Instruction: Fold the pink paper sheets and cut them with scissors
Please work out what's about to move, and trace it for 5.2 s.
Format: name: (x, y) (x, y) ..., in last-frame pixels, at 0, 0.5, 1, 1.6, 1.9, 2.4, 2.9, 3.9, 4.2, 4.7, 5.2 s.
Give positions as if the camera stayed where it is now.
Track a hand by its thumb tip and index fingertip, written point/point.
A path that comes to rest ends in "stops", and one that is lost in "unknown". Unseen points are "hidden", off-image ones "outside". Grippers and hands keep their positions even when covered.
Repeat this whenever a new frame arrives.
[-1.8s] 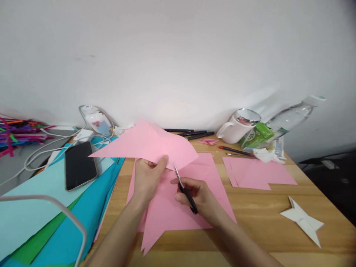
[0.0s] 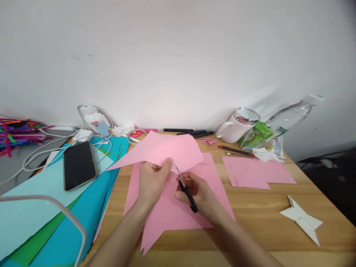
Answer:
large pink triangular paper: (159, 150) (159, 150) (158, 150) (158, 148) (149, 142) (148, 143) (148, 143) (149, 144) (148, 144) (149, 144) (151, 145)
left hand: (173, 161)/(171, 178) (173, 160)/(171, 176) (172, 160)/(170, 175) (165, 150)/(161, 146) (167, 154)/(165, 154) (167, 155)/(165, 155) (168, 155)/(166, 155) (169, 156)/(167, 157) (169, 156)/(167, 156) (169, 157)/(167, 157) (171, 158)/(170, 158)
right hand: (172, 198)/(178, 183) (172, 197)/(178, 185) (172, 194)/(179, 186) (172, 196)/(179, 187) (173, 205)/(179, 188) (172, 200)/(183, 190) (173, 199)/(182, 189) (173, 197)/(182, 189) (174, 198)/(183, 190) (173, 196)/(183, 191) (173, 194)/(184, 189)

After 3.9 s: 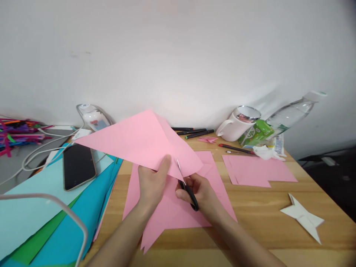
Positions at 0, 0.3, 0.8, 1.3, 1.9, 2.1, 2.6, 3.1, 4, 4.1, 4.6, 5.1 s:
large pink triangular paper: (148, 142) (148, 143) (148, 143) (150, 144) (150, 143) (150, 143) (155, 143) (151, 144) (153, 146) (157, 146) (147, 146) (147, 146)

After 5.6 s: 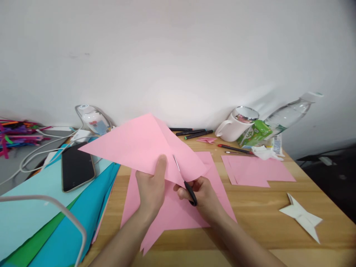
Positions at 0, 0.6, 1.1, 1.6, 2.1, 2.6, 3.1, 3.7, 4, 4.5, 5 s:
left hand: (163, 155)/(162, 155) (164, 156)/(163, 155) (164, 156)/(164, 155) (164, 156)/(163, 153) (164, 156)/(162, 152) (166, 156)/(165, 154) (170, 159)/(164, 151) stops
right hand: (175, 192)/(180, 190) (174, 198)/(173, 184) (174, 197)/(175, 185) (174, 196)/(176, 188) (181, 199)/(174, 166) (182, 191)/(179, 161) (184, 190)/(182, 159) (180, 187)/(184, 175) (181, 187)/(184, 176) (180, 188)/(183, 173) (181, 189)/(184, 170)

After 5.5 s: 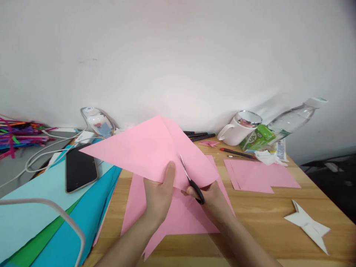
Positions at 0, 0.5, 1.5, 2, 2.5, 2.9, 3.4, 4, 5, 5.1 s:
large pink triangular paper: (155, 151) (155, 151) (155, 150) (156, 149) (153, 148) (154, 147) (127, 140) (137, 141) (160, 139) (159, 139)
black-handled scissors: (190, 182) (190, 182) (189, 181) (190, 181) (192, 182) (191, 181) (186, 182) (208, 190) (191, 186) (193, 185)
left hand: (171, 162)/(164, 151) (171, 161)/(164, 152) (171, 161)/(165, 154) (167, 158)/(160, 149) (165, 160)/(155, 148) (165, 159)/(154, 148) (153, 153)/(144, 144) (157, 153)/(147, 141) (169, 153)/(164, 142) (171, 155)/(164, 142)
right hand: (183, 189)/(187, 175) (184, 189)/(187, 187) (184, 190)/(186, 191) (184, 188)/(186, 189) (187, 188)/(188, 174) (185, 187)/(186, 177) (183, 197)/(197, 189) (221, 206)/(199, 187) (194, 206)/(180, 194) (195, 204)/(181, 187)

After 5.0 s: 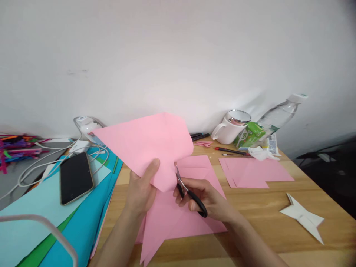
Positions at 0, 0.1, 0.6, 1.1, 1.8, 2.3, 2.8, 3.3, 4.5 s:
large pink triangular paper: (151, 145) (151, 144) (156, 146) (154, 149) (151, 154) (153, 155) (153, 156) (154, 156) (157, 156)
left hand: (161, 158)/(157, 147) (163, 159)/(157, 147) (167, 162)/(164, 159) (166, 165)/(164, 166) (161, 169)/(155, 161) (162, 170)/(157, 163) (161, 170)/(155, 161) (162, 169)/(153, 161) (165, 169)/(158, 160)
right hand: (187, 209)/(175, 197) (188, 207)/(175, 191) (189, 196)/(184, 188) (186, 195)/(183, 189) (181, 197)/(179, 189) (180, 201)/(180, 188) (181, 200)/(181, 190) (182, 199)/(181, 191) (179, 198)/(181, 187)

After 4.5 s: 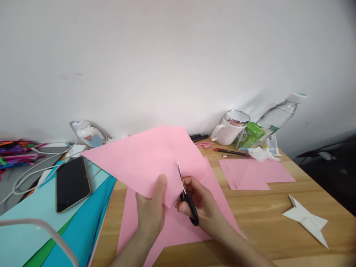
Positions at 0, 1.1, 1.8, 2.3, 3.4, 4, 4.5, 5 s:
large pink triangular paper: (155, 161) (156, 160) (158, 161) (158, 160) (161, 161) (161, 161) (161, 161) (163, 161)
black-handled scissors: (185, 194) (186, 193) (187, 191) (187, 191) (190, 189) (190, 189) (190, 189) (192, 187)
left hand: (163, 174)/(157, 165) (164, 176)/(161, 167) (165, 178)/(165, 172) (166, 178)/(167, 176) (171, 179)/(168, 173) (172, 179)/(173, 179) (173, 180)/(173, 180) (175, 180)/(173, 177)
right hand: (177, 206)/(180, 193) (176, 203)/(183, 193) (179, 201)/(184, 192) (181, 200)/(184, 192) (180, 205)/(187, 190) (180, 202)/(186, 190) (180, 198)/(187, 191) (181, 201)/(190, 189)

